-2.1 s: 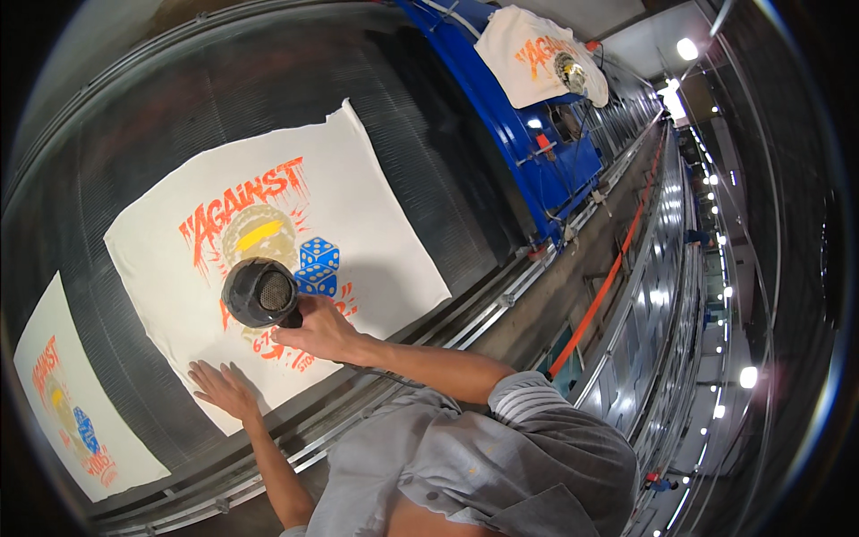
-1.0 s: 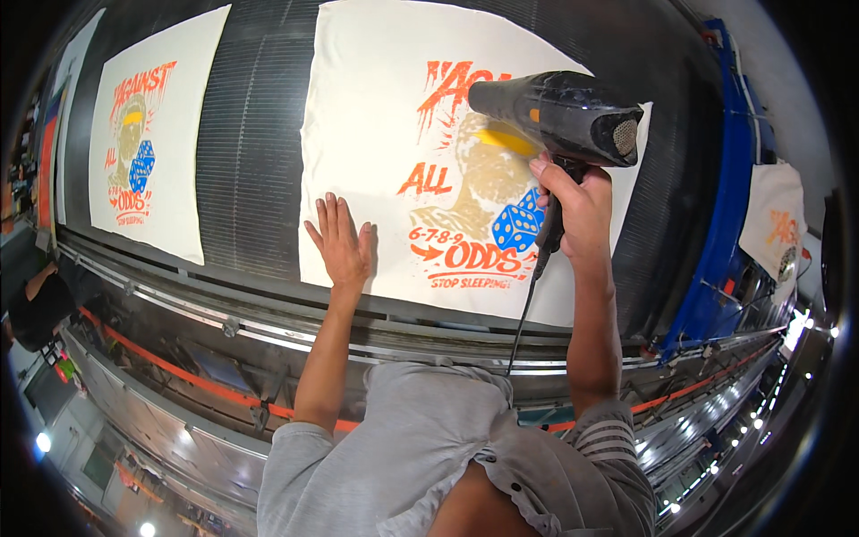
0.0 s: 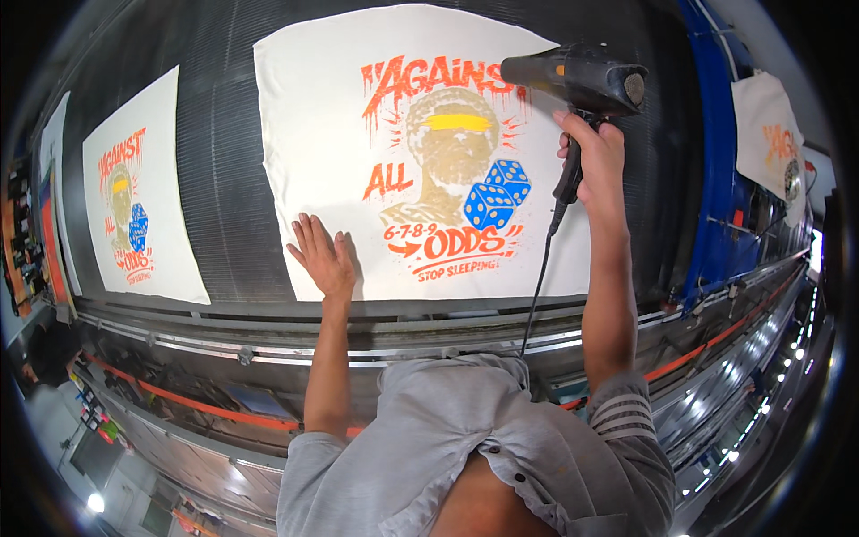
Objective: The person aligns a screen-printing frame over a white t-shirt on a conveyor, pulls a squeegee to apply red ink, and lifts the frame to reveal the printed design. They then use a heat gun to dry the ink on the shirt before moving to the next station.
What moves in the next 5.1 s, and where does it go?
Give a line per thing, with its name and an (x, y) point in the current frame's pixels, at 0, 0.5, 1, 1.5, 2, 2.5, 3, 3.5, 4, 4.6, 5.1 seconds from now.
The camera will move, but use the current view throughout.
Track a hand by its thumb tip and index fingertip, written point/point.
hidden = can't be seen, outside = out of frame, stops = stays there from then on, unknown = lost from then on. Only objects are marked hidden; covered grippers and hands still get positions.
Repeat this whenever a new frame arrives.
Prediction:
black corded hair dryer: (585, 83) (612, 94) (615, 96) (604, 100) (617, 130) (575, 284) (536, 272) (526, 297) (560, 291) (507, 257) (484, 279)
left hand: (339, 234)/(312, 216) (324, 177)/(301, 158) (320, 179)/(298, 159) (313, 175)/(292, 156) (317, 178)/(298, 159) (358, 251)/(333, 229) (382, 276)/(360, 250) (395, 291)/(375, 266) (428, 288)/(404, 261) (423, 286)/(395, 258) (408, 268)/(371, 239)
right hand: (558, 114)/(561, 117) (585, 120)/(587, 126) (587, 121)/(588, 129) (575, 131)/(572, 131) (586, 164)/(588, 168) (553, 313)/(557, 309) (512, 306)/(511, 306) (510, 329)/(515, 326) (538, 318)/(543, 311) (497, 295)/(499, 289) (481, 317)/(486, 305)

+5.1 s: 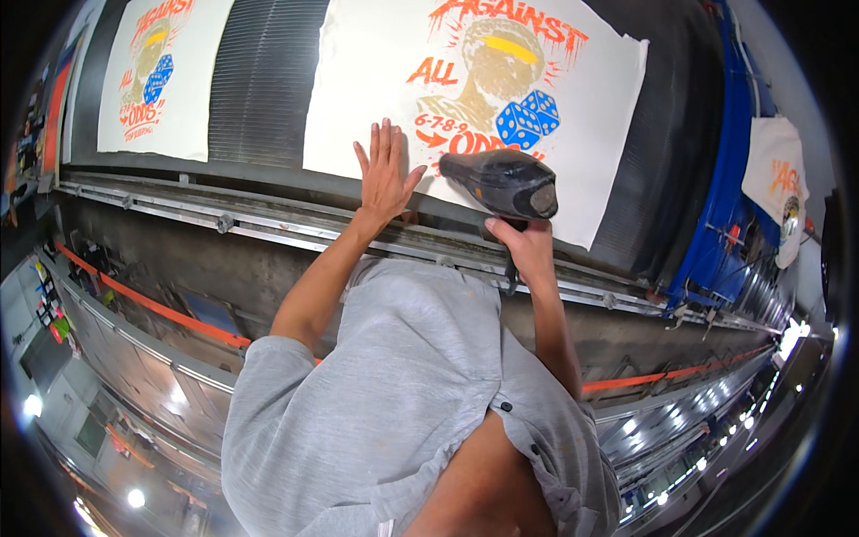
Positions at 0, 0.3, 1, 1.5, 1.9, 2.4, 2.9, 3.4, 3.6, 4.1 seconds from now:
black corded hair dryer: (505, 183) (575, 212) (593, 220) (592, 223) (549, 197) (555, 207) (529, 192) (547, 197) (553, 195) (584, 154)
left hand: (424, 168)/(398, 128) (467, 206)/(470, 164) (479, 196)/(483, 153) (484, 197)/(487, 152) (466, 189)/(474, 146) (446, 221)/(444, 176) (434, 170)/(415, 129) (437, 149)/(429, 109) (453, 174)/(454, 132) (469, 147)/(458, 105)
right hand: (494, 220)/(501, 210) (549, 237)/(557, 230) (562, 240)/(566, 239) (559, 243)/(563, 245) (527, 224)/(534, 223) (532, 234)/(537, 225) (511, 222)/(518, 207) (524, 221)/(531, 219) (530, 219)/(536, 216) (561, 179)/(560, 178)

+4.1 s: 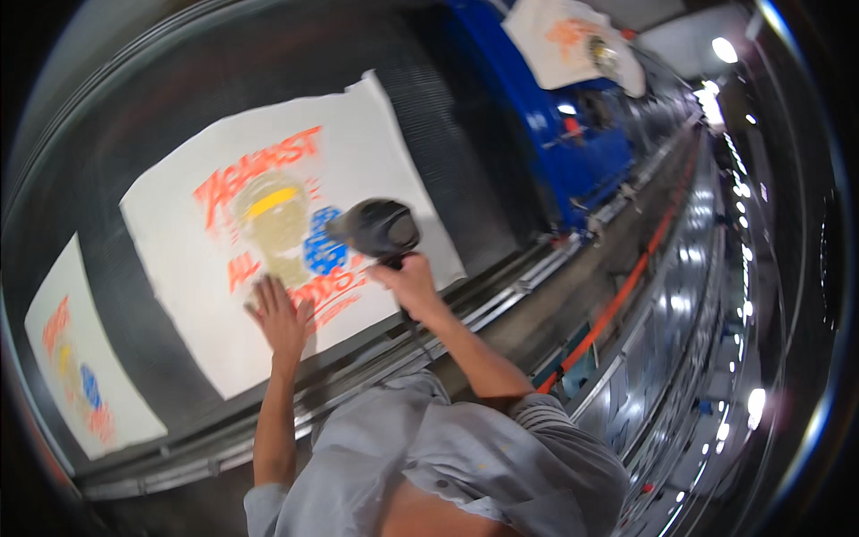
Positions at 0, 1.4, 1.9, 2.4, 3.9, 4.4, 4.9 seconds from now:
black corded hair dryer: (376, 230) (341, 104) (285, 117) (230, 132) (312, 114) (317, 112) (364, 104)
left hand: (313, 288)/(281, 266) (267, 224)/(236, 206) (234, 224)/(201, 218) (222, 233)/(192, 231) (272, 192)/(237, 174) (262, 205)/(229, 187) (290, 290)/(255, 268)
right hand: (374, 268)/(377, 264) (338, 135)/(345, 138) (284, 151)/(293, 154) (235, 166)/(245, 170) (306, 147)/(313, 146) (313, 146)/(321, 148) (353, 135)/(360, 137)

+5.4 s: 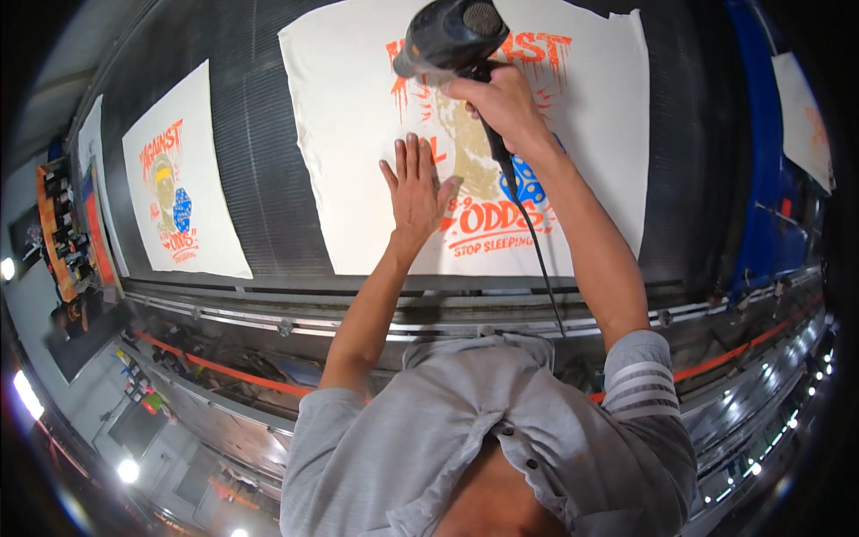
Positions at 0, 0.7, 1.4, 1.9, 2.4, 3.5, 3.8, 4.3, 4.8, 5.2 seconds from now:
black corded hair dryer: (452, 39) (534, 292) (365, 419) (215, 396) (142, 284) (135, 227) (135, 214) (137, 216) (171, 278) (180, 286)
left hand: (456, 180)/(422, 144) (452, 275)/(441, 238) (328, 284)/(307, 252) (169, 244)/(168, 233) (173, 233)/(163, 222) (182, 242)/(169, 228) (181, 252)/(178, 250) (174, 244)/(164, 231) (179, 254)/(167, 237) (187, 267)/(176, 249)
right hand: (453, 93)/(465, 99) (509, 316)/(514, 313) (343, 419)/(351, 419) (215, 405)/(215, 397) (148, 309)/(154, 300) (142, 254)/(148, 241) (140, 243)/(150, 234) (144, 243)/(149, 237) (174, 299)/(174, 290) (183, 308)/(179, 298)

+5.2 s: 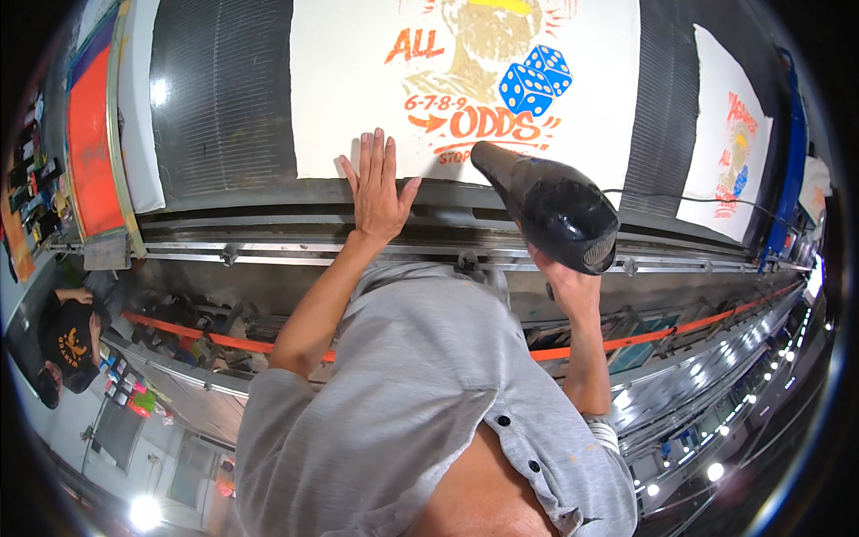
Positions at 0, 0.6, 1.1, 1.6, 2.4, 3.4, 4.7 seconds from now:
black corded hair dryer: (556, 208) (520, 169) (597, 218) (577, 210) (627, 205) outside outside
left hand: (418, 179)/(390, 139) (411, 173)/(370, 138) (450, 176)/(427, 128) (442, 179)/(406, 128) (493, 182)/(480, 126) (397, 50)/(349, 28) outside
right hand: (533, 252)/(537, 233) (505, 224)/(515, 197) (566, 252)/(575, 233) (550, 250)/(562, 226) (593, 232)/(601, 224) outside outside

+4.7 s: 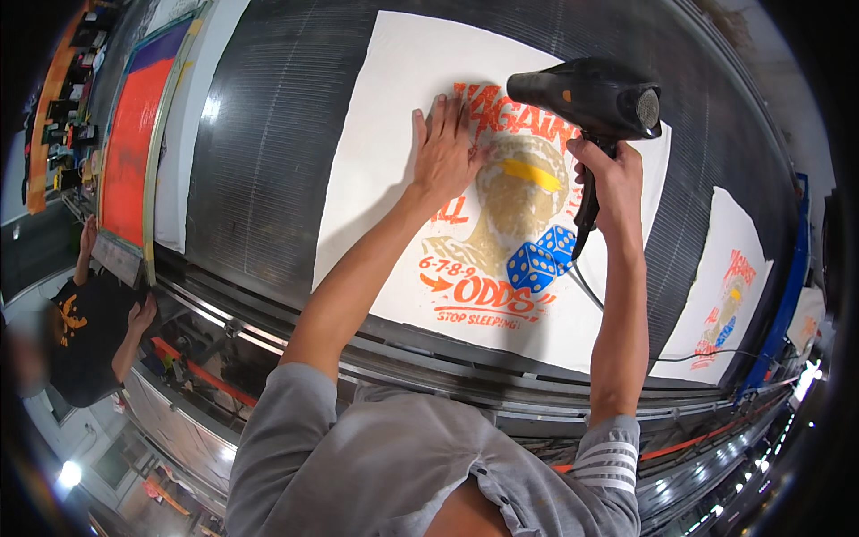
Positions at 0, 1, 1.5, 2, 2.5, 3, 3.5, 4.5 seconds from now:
black corded hair dryer: (595, 99) (659, 148) (692, 182) (690, 181) (689, 209) (575, 119) (549, 295) (565, 370)
left hand: (492, 149)/(469, 110) (484, 164)/(462, 121) (498, 141)/(481, 97) (487, 168)/(470, 123) (490, 170)/(474, 124) (454, 268)/(444, 221) (429, 251)/(409, 212) (447, 285)/(440, 239)
right hand: (585, 149)/(587, 144) (636, 190)/(639, 190) (669, 214)/(671, 216) (672, 213)/(673, 216) (665, 240)/(666, 243) (566, 184)/(570, 167) (525, 349)/(536, 329) (538, 403)/(548, 392)

